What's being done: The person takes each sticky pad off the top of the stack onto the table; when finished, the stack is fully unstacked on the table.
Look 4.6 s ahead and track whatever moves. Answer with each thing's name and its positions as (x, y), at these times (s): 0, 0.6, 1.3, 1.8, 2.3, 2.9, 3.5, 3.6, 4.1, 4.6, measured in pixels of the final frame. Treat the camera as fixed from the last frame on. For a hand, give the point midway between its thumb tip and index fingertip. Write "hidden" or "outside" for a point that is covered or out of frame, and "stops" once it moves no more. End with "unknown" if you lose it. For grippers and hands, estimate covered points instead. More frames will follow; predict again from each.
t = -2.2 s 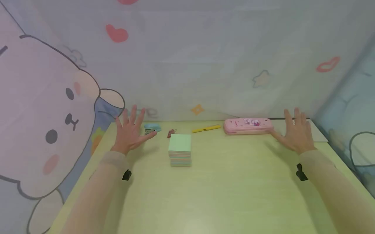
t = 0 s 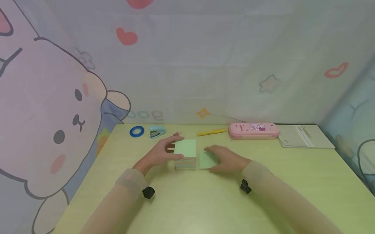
green sticky pad: (186, 148) (186, 148) (185, 148) (207, 147) (231, 158) (227, 160) (227, 161) (222, 165) stops
green sticky pad: hidden hidden hidden (185, 149) (185, 149) (185, 149) (185, 149) (185, 149) (185, 149) (194, 149)
right hand: (204, 157) (203, 158) (184, 145) (204, 145) (224, 155) (222, 158) (220, 157) (216, 154) (183, 147) (190, 147)

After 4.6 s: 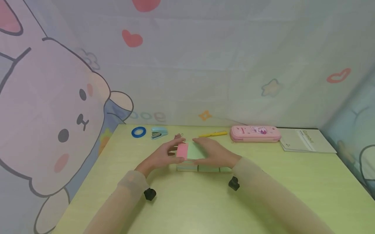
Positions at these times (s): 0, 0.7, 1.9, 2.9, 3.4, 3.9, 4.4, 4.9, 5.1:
green sticky pad: (196, 151) (249, 157) (250, 163) stops
pink sticky pad: (182, 151) (182, 151) (182, 151) (187, 153) (193, 152) (237, 156) (272, 160) (272, 163) (272, 164)
right hand: (192, 149) (241, 155) (241, 160) (187, 149) (190, 150) (230, 153) (263, 157) (262, 161) (261, 161)

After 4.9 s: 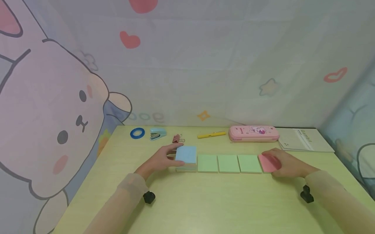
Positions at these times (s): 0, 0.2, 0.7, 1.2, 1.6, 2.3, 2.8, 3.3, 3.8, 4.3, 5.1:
blue sticky pad: (186, 154) (186, 154) (186, 154) (186, 154) (186, 154) (186, 154) (200, 156) (210, 172) (197, 190) (196, 190) (186, 186)
right hand: (260, 161) (259, 161) (259, 161) (258, 160) (232, 146) (185, 152) (199, 155) (209, 170) (196, 184) (201, 184) (193, 181)

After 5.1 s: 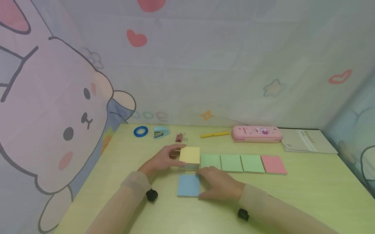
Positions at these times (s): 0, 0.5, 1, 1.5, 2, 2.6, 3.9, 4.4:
yellow sticky pad: (190, 155) (190, 155) (190, 155) (189, 155) (198, 156) (218, 175) (210, 186) (211, 186)
right hand: (196, 180) (195, 179) (199, 160) (188, 152) (197, 155) (216, 173) (209, 184) (205, 178)

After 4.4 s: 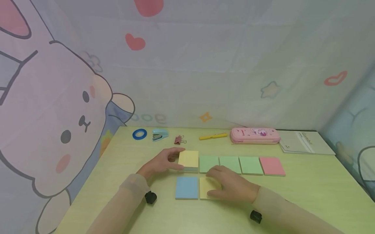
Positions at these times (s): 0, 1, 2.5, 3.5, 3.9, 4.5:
yellow sticky pad: (189, 159) (192, 159) (234, 188) (234, 188) (235, 191) (235, 191)
right hand: (204, 180) (191, 156) (228, 183) (228, 183) (213, 166) (190, 158)

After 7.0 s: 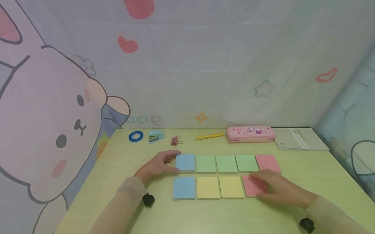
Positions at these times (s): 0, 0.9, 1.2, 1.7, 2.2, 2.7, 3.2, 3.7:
blue sticky pad: (185, 162) (185, 162) (185, 162) (185, 162) (185, 163) (186, 162) (223, 152) (266, 163)
right hand: (248, 180) (246, 180) (235, 168) (201, 157) (186, 159) (187, 159) (221, 150) (263, 163)

